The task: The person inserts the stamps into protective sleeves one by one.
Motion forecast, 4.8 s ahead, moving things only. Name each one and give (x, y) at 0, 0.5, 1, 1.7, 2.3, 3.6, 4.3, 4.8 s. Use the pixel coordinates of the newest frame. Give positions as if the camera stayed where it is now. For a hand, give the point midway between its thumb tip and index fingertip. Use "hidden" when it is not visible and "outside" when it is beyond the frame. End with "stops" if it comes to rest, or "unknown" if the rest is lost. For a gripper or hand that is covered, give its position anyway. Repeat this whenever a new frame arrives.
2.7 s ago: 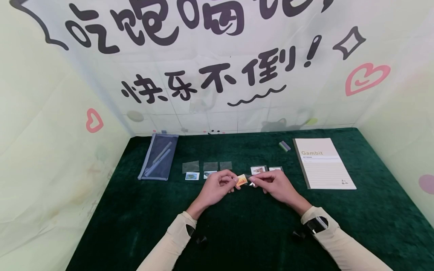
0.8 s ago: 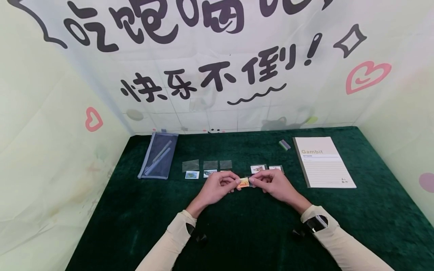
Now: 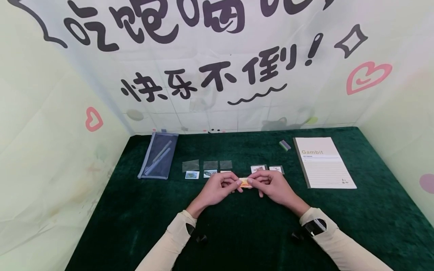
orange stamp: (245, 183) (245, 184) (245, 184) (246, 184) (246, 184) (242, 175) (238, 172) (239, 171)
clear plastic sleeve: (247, 183) (247, 184) (247, 184) (247, 184) (246, 184) (242, 174) (239, 172) (240, 171)
left hand: (242, 185) (243, 186) (243, 186) (244, 186) (243, 186) (225, 174) stops
right hand: (250, 181) (249, 182) (249, 182) (249, 182) (249, 180) (242, 171) (238, 167) (228, 165)

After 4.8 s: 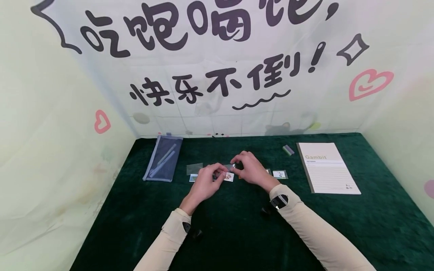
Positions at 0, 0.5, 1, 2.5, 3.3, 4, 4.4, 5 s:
white stamp with reddish picture: (229, 177) (231, 177) (243, 184) (245, 178) (246, 180) stops
clear plastic sleeve: (230, 167) (239, 162) (257, 179) (255, 181) stops
left hand: (228, 173) (230, 173) (242, 181) (240, 178) (242, 180) stops
right hand: (232, 168) (239, 166) (257, 181) stops

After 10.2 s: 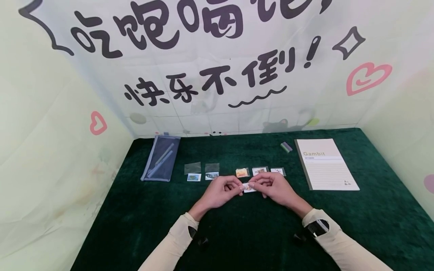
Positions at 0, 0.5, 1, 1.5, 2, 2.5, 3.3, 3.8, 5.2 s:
white stamp with reddish picture: (248, 187) (248, 188) (250, 186) (238, 177) (224, 174) (226, 174) (226, 175) (226, 175) hidden
clear plastic sleeve: (249, 187) (249, 188) (251, 186) (238, 177) (225, 174) (227, 174) (227, 174) (227, 175) hidden
blue-green picture stamp: (212, 176) (212, 176) (212, 176) (212, 176) (212, 176) (212, 177) (209, 172) (220, 170) (240, 171)
clear plastic sleeve: (212, 167) (212, 167) (212, 167) (212, 167) (212, 167) (212, 167) (213, 167) (229, 165) (253, 173)
left hand: (245, 189) (245, 190) (239, 185) (213, 175) (212, 176) (211, 175) (207, 169) (218, 167) (237, 174)
right hand: (252, 184) (251, 185) (253, 183) (239, 175) (225, 171) (225, 172) (215, 168) (230, 164) (258, 175)

